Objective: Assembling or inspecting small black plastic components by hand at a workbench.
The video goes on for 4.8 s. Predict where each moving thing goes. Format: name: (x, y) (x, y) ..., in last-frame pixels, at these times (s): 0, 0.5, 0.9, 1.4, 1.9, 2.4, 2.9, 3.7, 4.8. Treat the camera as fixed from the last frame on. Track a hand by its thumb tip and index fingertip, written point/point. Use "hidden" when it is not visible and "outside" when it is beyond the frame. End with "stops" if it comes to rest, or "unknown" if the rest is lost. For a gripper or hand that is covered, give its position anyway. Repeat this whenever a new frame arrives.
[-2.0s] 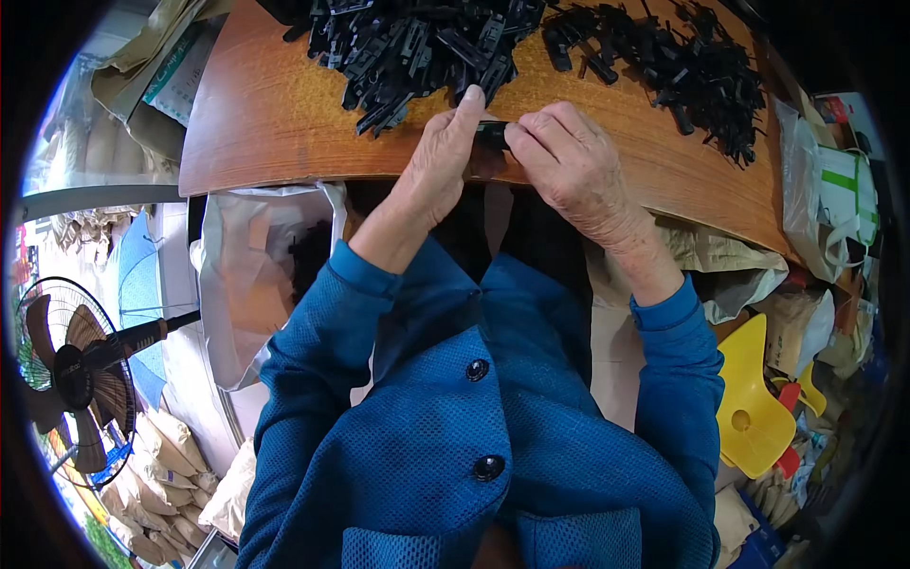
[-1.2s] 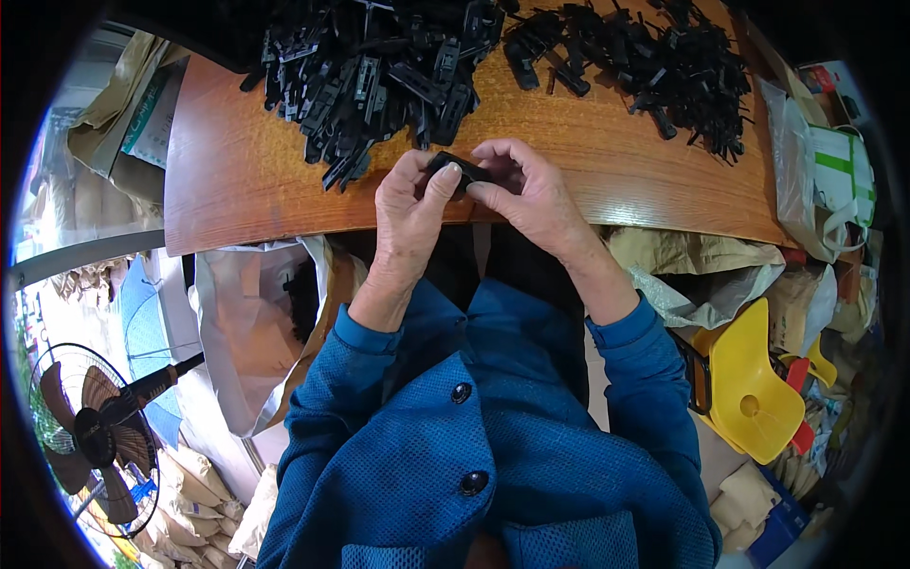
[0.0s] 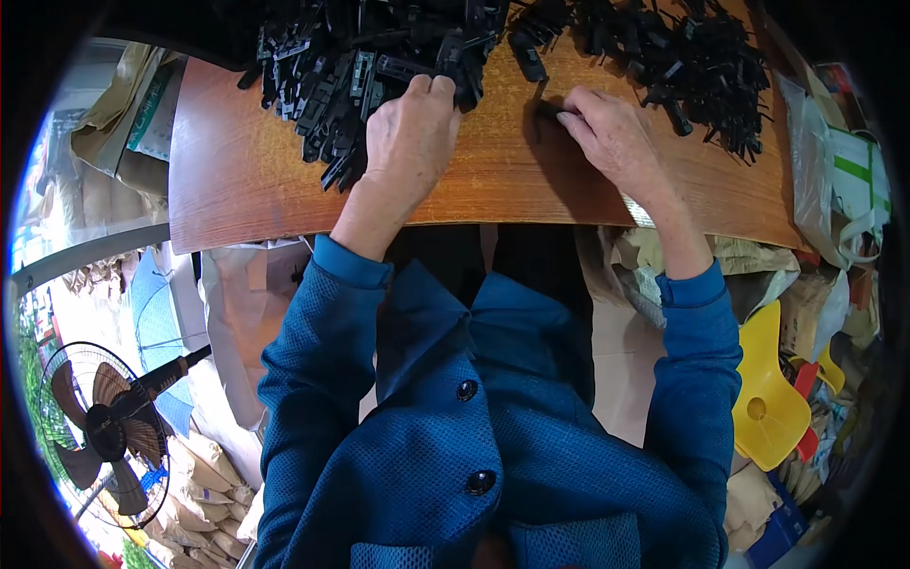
black plastic latch assembly: (426, 188) (400, 213) (418, 202) (431, 230) (426, 247) (350, 252) hidden hidden hidden
oblong black plastic housing: (451, 60) (441, 150) (449, 170) (452, 197) (440, 181) (359, 193) hidden hidden hidden
black plastic lever with thin rods: (547, 108) (542, 125) (480, 187) (483, 219) (470, 195) (381, 203) hidden hidden hidden
black plastic lever with thin rods: hidden hidden hidden hidden hidden hidden hidden (602, 88) (483, 241)
left hand: (460, 115)/(438, 100) (433, 151)/(430, 151) (456, 189)/(447, 183) (469, 214)/(446, 193) (440, 185)/(432, 165) (334, 184)/(343, 171) (249, 268)/(237, 254) (382, 146)/(378, 144) (426, 209)/(458, 220)
right hand: (577, 116)/(579, 105) (563, 154)/(540, 142) (473, 200)/(491, 172) (474, 214)/(484, 210) (456, 212)/(474, 154) (449, 178)/(448, 156) (524, 33)/(496, 11) (591, 78)/(596, 59) (474, 254)/(474, 232)

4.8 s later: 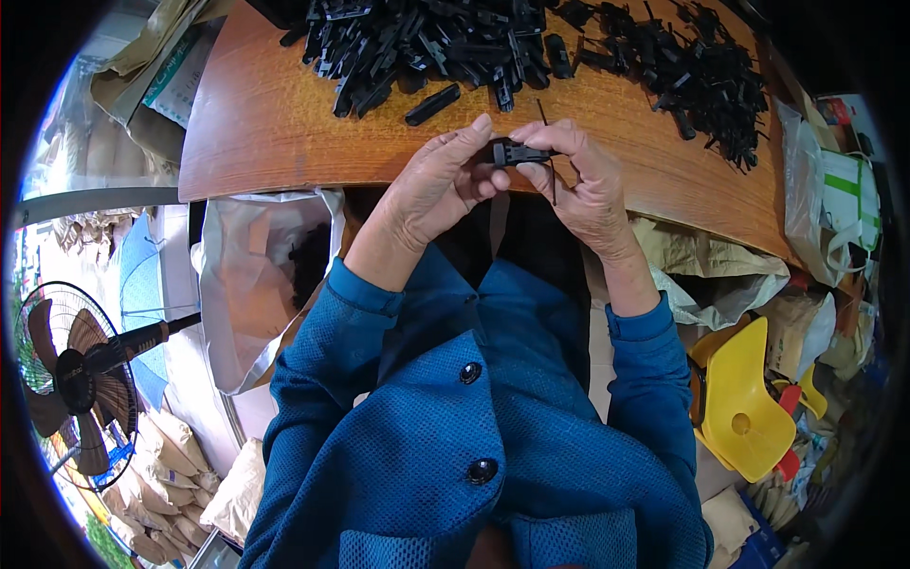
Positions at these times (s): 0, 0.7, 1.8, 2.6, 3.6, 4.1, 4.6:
oblong black plastic housing: (500, 152) (480, 101) hidden (421, 178) hidden hidden hidden
black plastic lever with thin rods: (533, 154) (500, 115) hidden (430, 189) (480, 200) hidden hidden
oblong black plastic housing: (432, 104) (432, 104) (451, 83) (462, 123) (495, 132) (448, 128) hidden
black plastic lever with thin rods: hidden hidden (596, 48) (552, 111) (522, 139) (475, 133) hidden
left hand: (484, 123)/(508, 140) (469, 101)/(460, 92) (449, 97)/(444, 82) (453, 116)/(451, 115) (500, 134)/(494, 134) (450, 122)/(442, 127) (259, 173)/(251, 162)
right hand: (520, 169)/(529, 140) (514, 140)/(508, 100) (599, 54)/(595, 35) (552, 129)/(557, 113) (511, 144)/(513, 104) (490, 139)/(483, 92) (609, 31)/(616, 17)

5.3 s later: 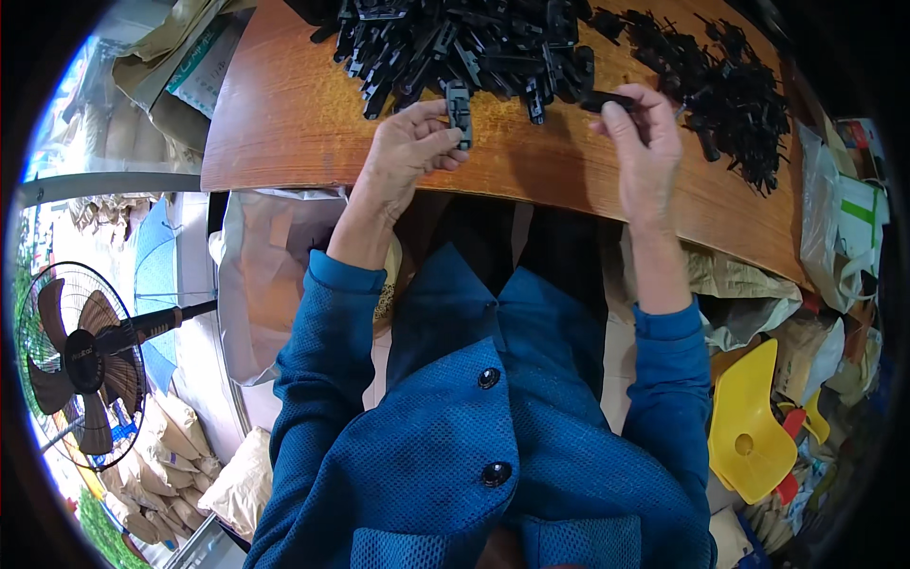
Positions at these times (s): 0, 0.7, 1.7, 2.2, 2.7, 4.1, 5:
oblong black plastic housing: (459, 115) (521, 173) (538, 126) hidden hidden (483, 176) hidden
black plastic lever with thin rods: (607, 102) (553, 173) (563, 139) hidden hidden hidden hidden
oblong black plastic housing: hidden hidden hidden hidden hidden (496, 96) (447, 149)
black plastic lever with thin rods: hidden hidden hidden hidden hidden (516, 93) (478, 165)
left hand: (456, 128)/(457, 110) (508, 171)/(514, 151) (547, 128)/(541, 113) (519, 69)/(520, 64) (530, 51)/(528, 37) (499, 116)/(494, 90) (450, 154)/(449, 131)
right hand: (607, 107)/(616, 90) (542, 188)/(545, 166) (555, 143)/(569, 113) (732, 144)/(740, 134) (686, 124)/(679, 107) (513, 104)/(524, 97) (463, 173)/(470, 160)

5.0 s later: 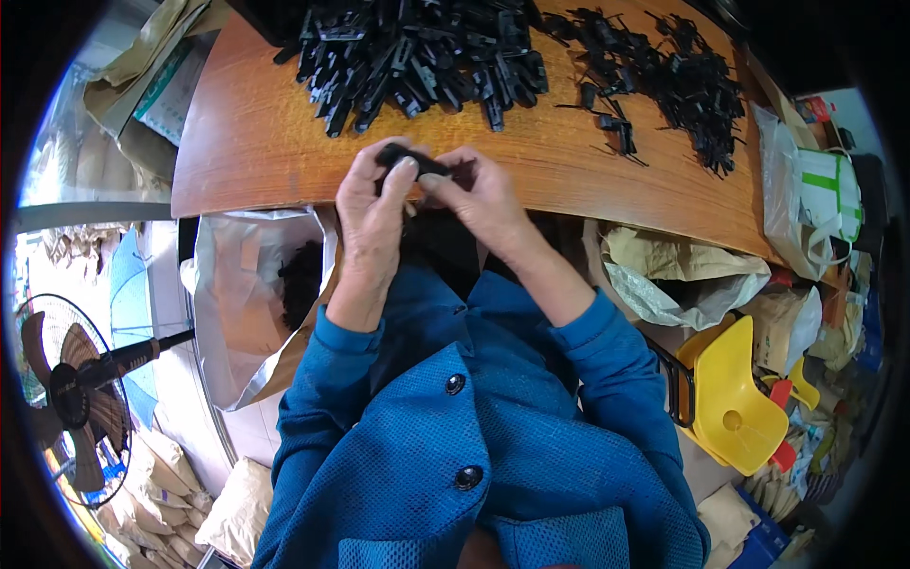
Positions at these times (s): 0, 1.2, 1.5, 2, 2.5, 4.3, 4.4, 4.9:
oblong black plastic housing: hidden (371, 102) (380, 114) (402, 162) (427, 150) (420, 195) (429, 197) (439, 196)
black plastic lever with thin rods: (626, 139) (621, 111) (558, 94) (403, 165) (450, 154) hidden hidden hidden
oblong black plastic housing: hidden hidden hidden hidden hidden (448, 117) (452, 120) (474, 139)
black plastic lever with thin rods: hidden hidden hidden hidden hidden (484, 111) (472, 119) (495, 154)
left hand: (409, 163)/(407, 142) (360, 122)/(354, 106) (371, 133)/(369, 117) (392, 167)/(397, 143) (439, 155)/(433, 134) (448, 133)/(451, 114) (456, 146)/(452, 111) (479, 133)/(470, 117)
right hand: (423, 181)/(429, 168) (623, 139)/(622, 124) (573, 110)/(572, 105) (432, 177)/(425, 149) (448, 166)/(453, 152) (487, 124)/(499, 109) (473, 130)/(486, 117) (484, 161)/(500, 134)

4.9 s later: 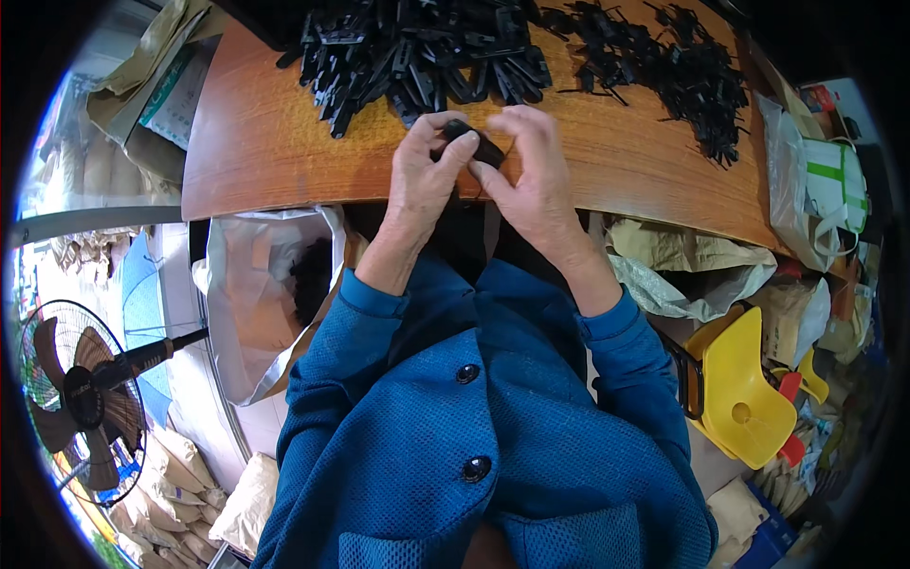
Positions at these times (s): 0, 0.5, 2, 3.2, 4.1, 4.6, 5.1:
oblong black plastic housing: hidden hidden (424, 105) (408, 145) (435, 159) (419, 156) (435, 136)
black plastic lever with thin rods: hidden hidden (584, 58) (587, 65) (448, 150) (445, 175) hidden
left hand: (474, 136)/(466, 119) (458, 133)/(456, 121) (401, 76)/(421, 79) (410, 128)/(430, 107) (422, 138)/(432, 111) (425, 140)/(419, 121) (450, 125)/(444, 109)
right hand: (481, 162)/(495, 135) (480, 165)/(484, 149) (588, 73)/(589, 68) (580, 69)/(589, 71) (437, 160)/(451, 152) (449, 153)/(451, 142) (460, 145)/(447, 154)

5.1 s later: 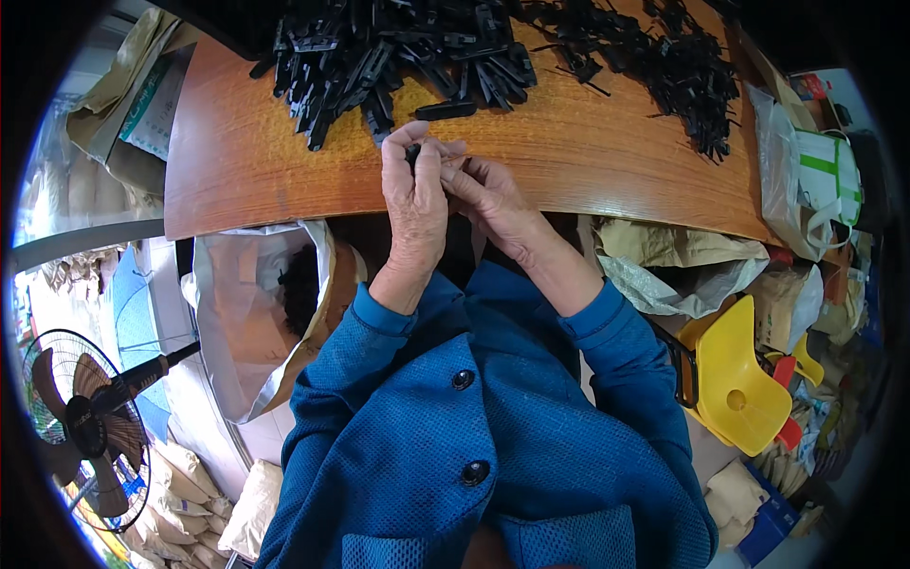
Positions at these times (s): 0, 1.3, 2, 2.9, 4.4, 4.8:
oblong black plastic housing: (415, 155) (401, 189) (398, 196) (366, 180) hidden hidden
oblong black plastic housing: (445, 110) (435, 157) (428, 163) (403, 153) hidden hidden
black plastic lever with thin rods: hidden (564, 102) (448, 177) (431, 160) hidden hidden
black plastic lever with thin rods: hidden hidden (568, 83) (568, 83) (500, 148) (453, 146)
left hand: (431, 144)/(424, 125) (426, 173)/(420, 148) (422, 187)/(419, 149) (403, 161)/(396, 139) (396, 167)/(392, 146) (408, 168)/(411, 143)
right hand: (442, 166)/(430, 172) (582, 112)/(580, 106) (454, 176)/(443, 163) (417, 172)/(423, 150) (496, 142)/(486, 121) (454, 155)/(442, 141)

